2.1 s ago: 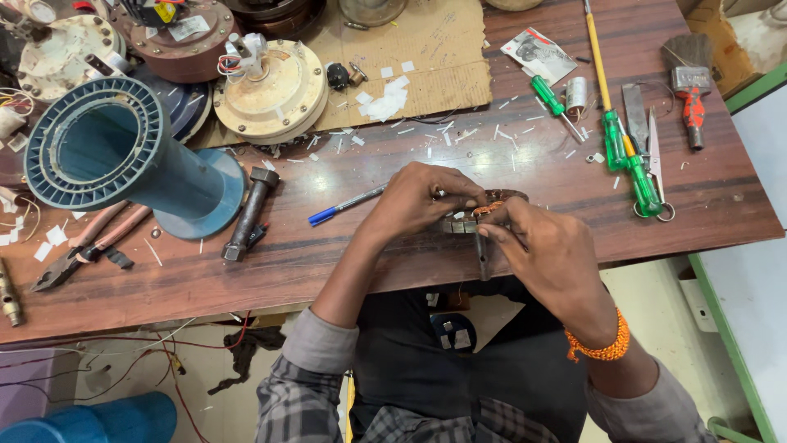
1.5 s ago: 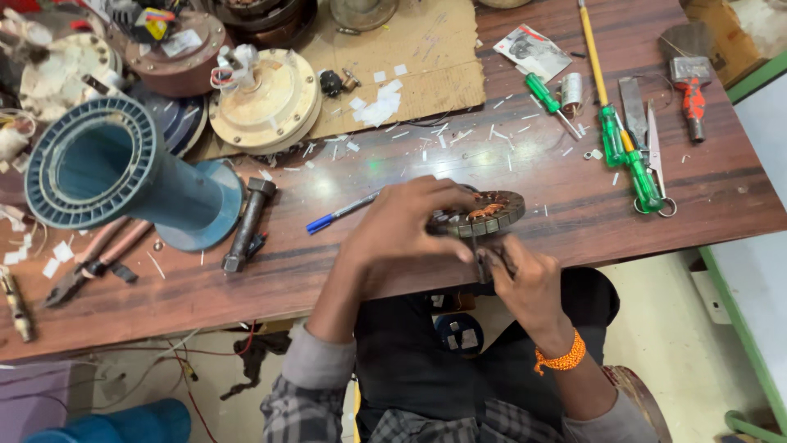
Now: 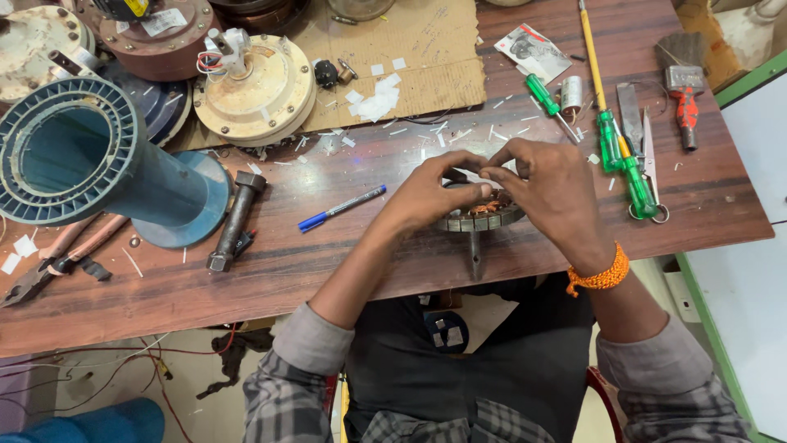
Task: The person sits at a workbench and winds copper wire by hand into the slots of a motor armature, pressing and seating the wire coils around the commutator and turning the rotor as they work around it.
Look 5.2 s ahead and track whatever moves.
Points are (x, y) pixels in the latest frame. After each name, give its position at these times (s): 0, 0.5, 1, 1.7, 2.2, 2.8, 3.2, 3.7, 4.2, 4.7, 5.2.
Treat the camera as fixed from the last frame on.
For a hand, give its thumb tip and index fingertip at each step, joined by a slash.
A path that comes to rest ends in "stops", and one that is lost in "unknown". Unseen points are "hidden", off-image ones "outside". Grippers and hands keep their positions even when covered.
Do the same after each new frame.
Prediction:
left hand: (490, 191)/(489, 170) (468, 206)/(481, 191) (450, 202)/(469, 190) (466, 229)/(472, 201) (467, 228)/(470, 196) (478, 185)/(468, 149) (463, 203)/(472, 195) (462, 213)/(473, 193) (470, 226)/(471, 196) (464, 239)/(472, 201) (478, 193)/(484, 182)
right hand: (484, 173)/(497, 162) (470, 233)/(478, 220) (464, 248)/(467, 244) (512, 241)/(517, 234) (489, 189)/(491, 182) (478, 172)/(499, 165) (470, 230)/(478, 216) (488, 246)/(487, 238) (516, 228)/(515, 216) (481, 181)/(480, 173) (479, 172)/(495, 165)

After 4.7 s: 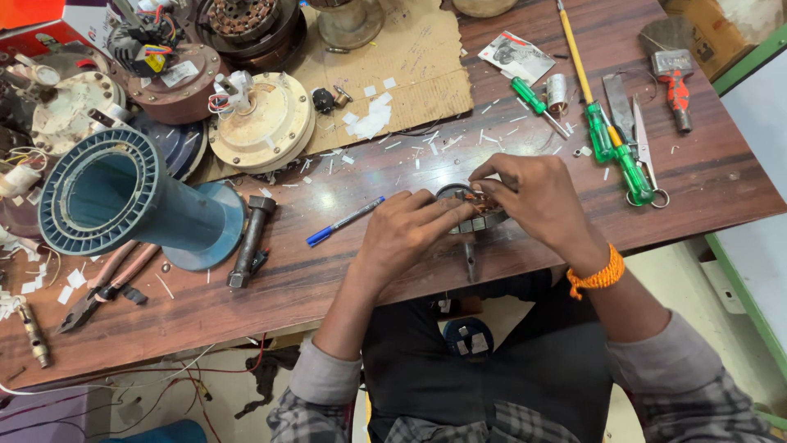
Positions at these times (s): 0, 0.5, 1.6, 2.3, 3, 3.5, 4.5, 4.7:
left hand: (466, 241)/(470, 204) (478, 196)/(484, 185) (468, 228)/(472, 192) (467, 230)/(471, 199) (464, 208)/(471, 201) (467, 209)/(473, 193) (483, 228)/(470, 193) (483, 231)/(470, 195)
right hand: (477, 183)/(475, 176) (474, 175)/(490, 167) (506, 237)/(508, 229) (487, 187)/(489, 179) (473, 205)/(481, 191) (472, 251)/(476, 245) (499, 199)/(498, 192) (483, 178)/(486, 171)

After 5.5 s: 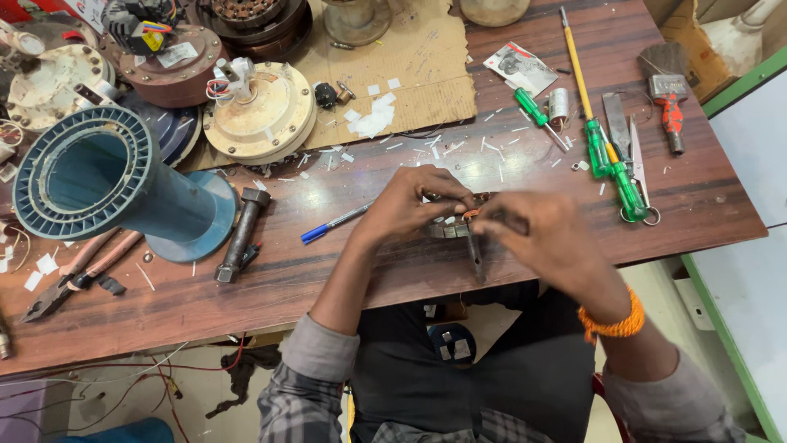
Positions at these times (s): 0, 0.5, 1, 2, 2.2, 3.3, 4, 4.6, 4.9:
left hand: (464, 211)/(474, 199) (464, 200)/(470, 189) (462, 235)/(466, 202) (466, 238)/(464, 201) (454, 194)/(453, 181) (461, 243)/(460, 198) (458, 232)/(461, 197) (478, 201)/(461, 155) (469, 204)/(473, 195)
right hand: (478, 229)/(487, 218) (473, 252)/(475, 245) (506, 244)/(508, 230) (477, 186)/(481, 179) (474, 182)/(477, 174) (478, 252)/(481, 247) (491, 212)/(500, 204) (474, 184)/(476, 172) (482, 205)/(491, 194)

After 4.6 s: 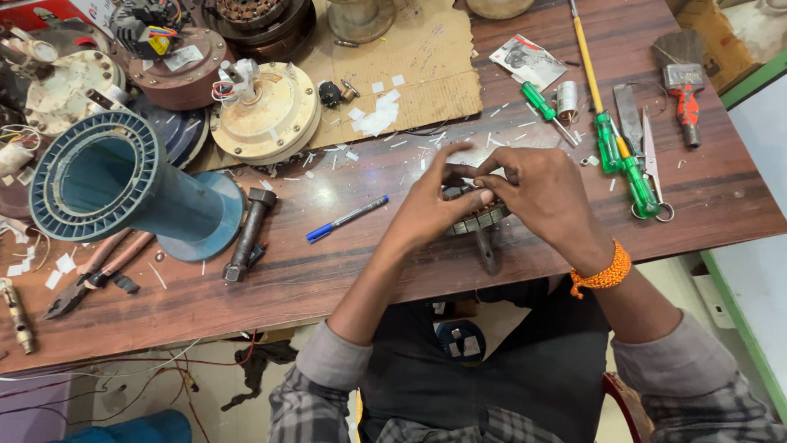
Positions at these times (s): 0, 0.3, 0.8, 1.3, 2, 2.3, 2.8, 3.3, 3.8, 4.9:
left hand: (485, 198)/(468, 151) (475, 201)/(480, 192) (471, 207)/(477, 194) (465, 229)/(475, 197) (457, 234)/(459, 201) (469, 196)/(452, 158) (468, 208)/(475, 196) (470, 244)/(470, 197) (469, 229)/(468, 195) (493, 192)/(492, 166)
right hand: (480, 181)/(482, 169) (489, 202)/(498, 191) (490, 242)/(497, 236) (509, 241)/(513, 229) (481, 185)/(481, 176) (481, 180)/(485, 171) (486, 231)/(496, 219) (495, 244)/(490, 231) (516, 223)/(516, 217) (485, 171)/(501, 163)

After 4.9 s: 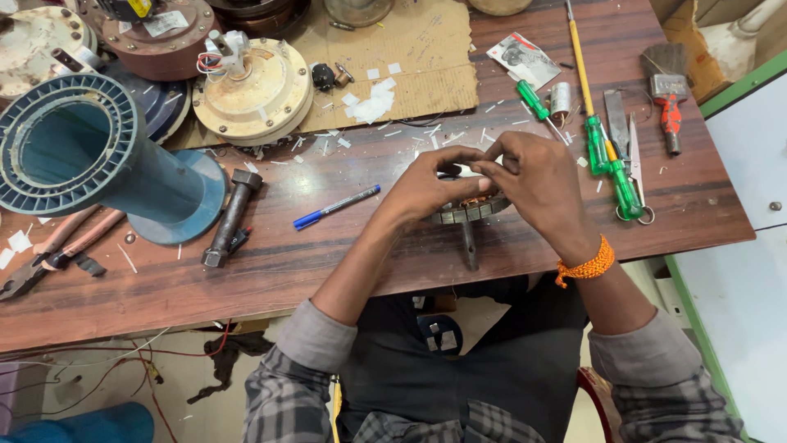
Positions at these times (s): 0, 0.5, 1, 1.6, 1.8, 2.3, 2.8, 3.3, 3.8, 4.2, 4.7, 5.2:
left hand: (482, 188)/(482, 162) (458, 194)/(465, 186) (464, 239)/(466, 196) (457, 223)/(458, 192) (455, 225)/(458, 194) (465, 226)/(466, 194) (469, 234)/(460, 188) (469, 195)/(477, 183) (458, 198)/(468, 184) (457, 223)/(467, 189) (451, 224)/(459, 191) (458, 231)/(460, 196)
right hand: (476, 166)/(493, 159) (467, 231)/(479, 221) (484, 243)/(482, 238) (501, 213)/(503, 204) (482, 203)/(483, 195) (493, 215)/(499, 206) (470, 179)/(476, 171) (472, 189)/(487, 177) (459, 249)/(469, 247) (489, 239)/(489, 230) (497, 206)/(501, 196) (500, 208)/(504, 200)

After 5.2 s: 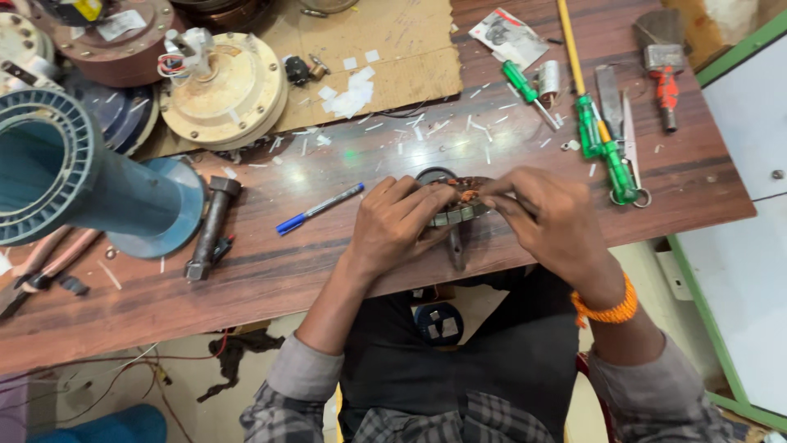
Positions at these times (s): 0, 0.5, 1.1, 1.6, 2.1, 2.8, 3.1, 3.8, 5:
left hand: (449, 223)/(449, 188) (453, 186)/(424, 149) (444, 194)/(454, 179) (449, 222)/(459, 188) (443, 222)/(448, 188) (459, 229)/(453, 194) (451, 181)/(420, 129) (449, 198)/(462, 181) (451, 224)/(454, 187)
right hand: (490, 199)/(493, 191) (454, 169)/(466, 159) (452, 235)/(462, 226) (489, 232)/(492, 224) (477, 208)/(482, 200) (465, 170)/(467, 161) (452, 161)/(470, 154) (459, 245)/(468, 240) (470, 176)/(473, 166)

